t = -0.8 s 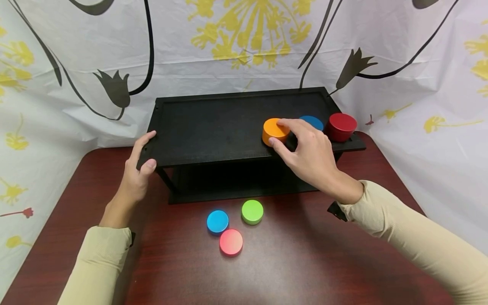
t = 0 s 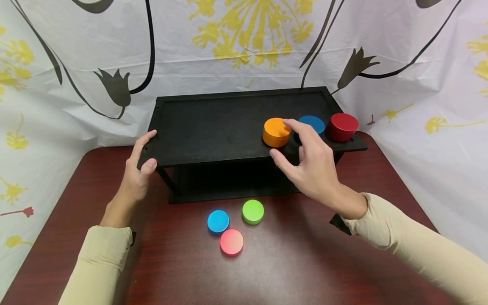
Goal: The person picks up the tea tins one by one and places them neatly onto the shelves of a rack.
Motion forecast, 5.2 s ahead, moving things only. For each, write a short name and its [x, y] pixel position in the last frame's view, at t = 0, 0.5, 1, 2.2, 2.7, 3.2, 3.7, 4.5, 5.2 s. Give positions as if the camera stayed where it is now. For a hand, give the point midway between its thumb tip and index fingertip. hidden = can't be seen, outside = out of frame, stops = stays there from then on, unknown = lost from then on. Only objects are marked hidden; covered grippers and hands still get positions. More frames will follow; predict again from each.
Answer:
lime green tea tin: [253, 212] [253, 212] [253, 212] [253, 212] [253, 212] [253, 212] [253, 212] [250, 211] [247, 202]
right hand: [283, 136] [283, 158] [272, 181] [257, 207] [257, 209] [256, 211] [255, 212] [252, 212] [249, 203]

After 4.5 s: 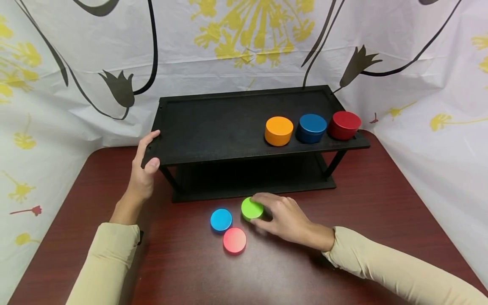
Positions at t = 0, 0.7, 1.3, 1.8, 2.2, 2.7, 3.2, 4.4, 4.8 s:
lime green tea tin: [252, 209] [249, 200] [247, 191] [237, 171] [239, 159] [241, 147] [244, 139] [245, 134] [246, 133]
right hand: [255, 211] [251, 201] [249, 194] [239, 173] [240, 161] [244, 147] [246, 140] [247, 132] [247, 132]

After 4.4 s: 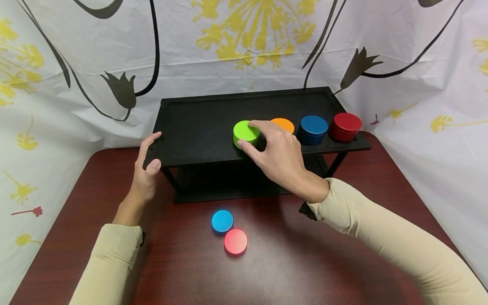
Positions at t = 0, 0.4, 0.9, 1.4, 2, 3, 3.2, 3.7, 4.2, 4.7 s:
right hand: [248, 133] [248, 133] [251, 135] [257, 160] [255, 186] [243, 219] [243, 225] [241, 234] [239, 239] [238, 245]

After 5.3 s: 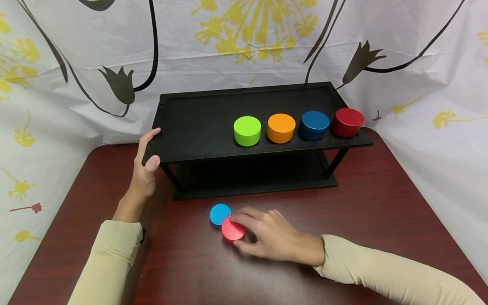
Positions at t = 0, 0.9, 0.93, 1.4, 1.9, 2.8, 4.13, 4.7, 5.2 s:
red tea tin: [233, 230] [231, 183] [231, 182] [228, 173] [223, 169] [218, 154] [210, 138] [210, 134] [209, 134]
right hand: [236, 232] [234, 186] [233, 185] [231, 175] [227, 172] [222, 158] [212, 139] [211, 136] [211, 135]

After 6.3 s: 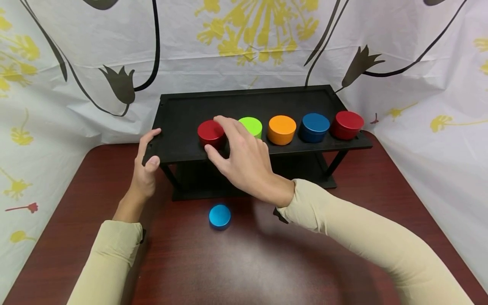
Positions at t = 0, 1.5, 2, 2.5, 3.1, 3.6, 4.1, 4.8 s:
right hand: [214, 133] [222, 197] [222, 207] [220, 214] [221, 216] [220, 217] [219, 218] [212, 216]

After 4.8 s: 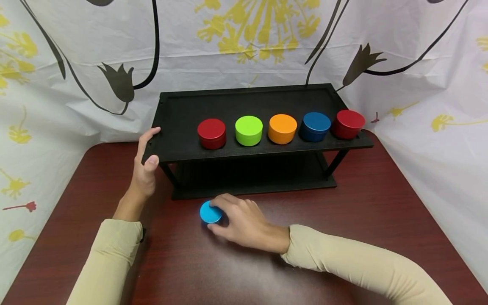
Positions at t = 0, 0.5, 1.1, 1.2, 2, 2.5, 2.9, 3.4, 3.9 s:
blue tea tin: [211, 213] [204, 210] [197, 201] [196, 198] [182, 177] [175, 163] [174, 155] [173, 144] [173, 135]
right hand: [213, 215] [206, 213] [199, 204] [198, 202] [185, 182] [179, 170] [177, 160] [175, 148] [173, 136]

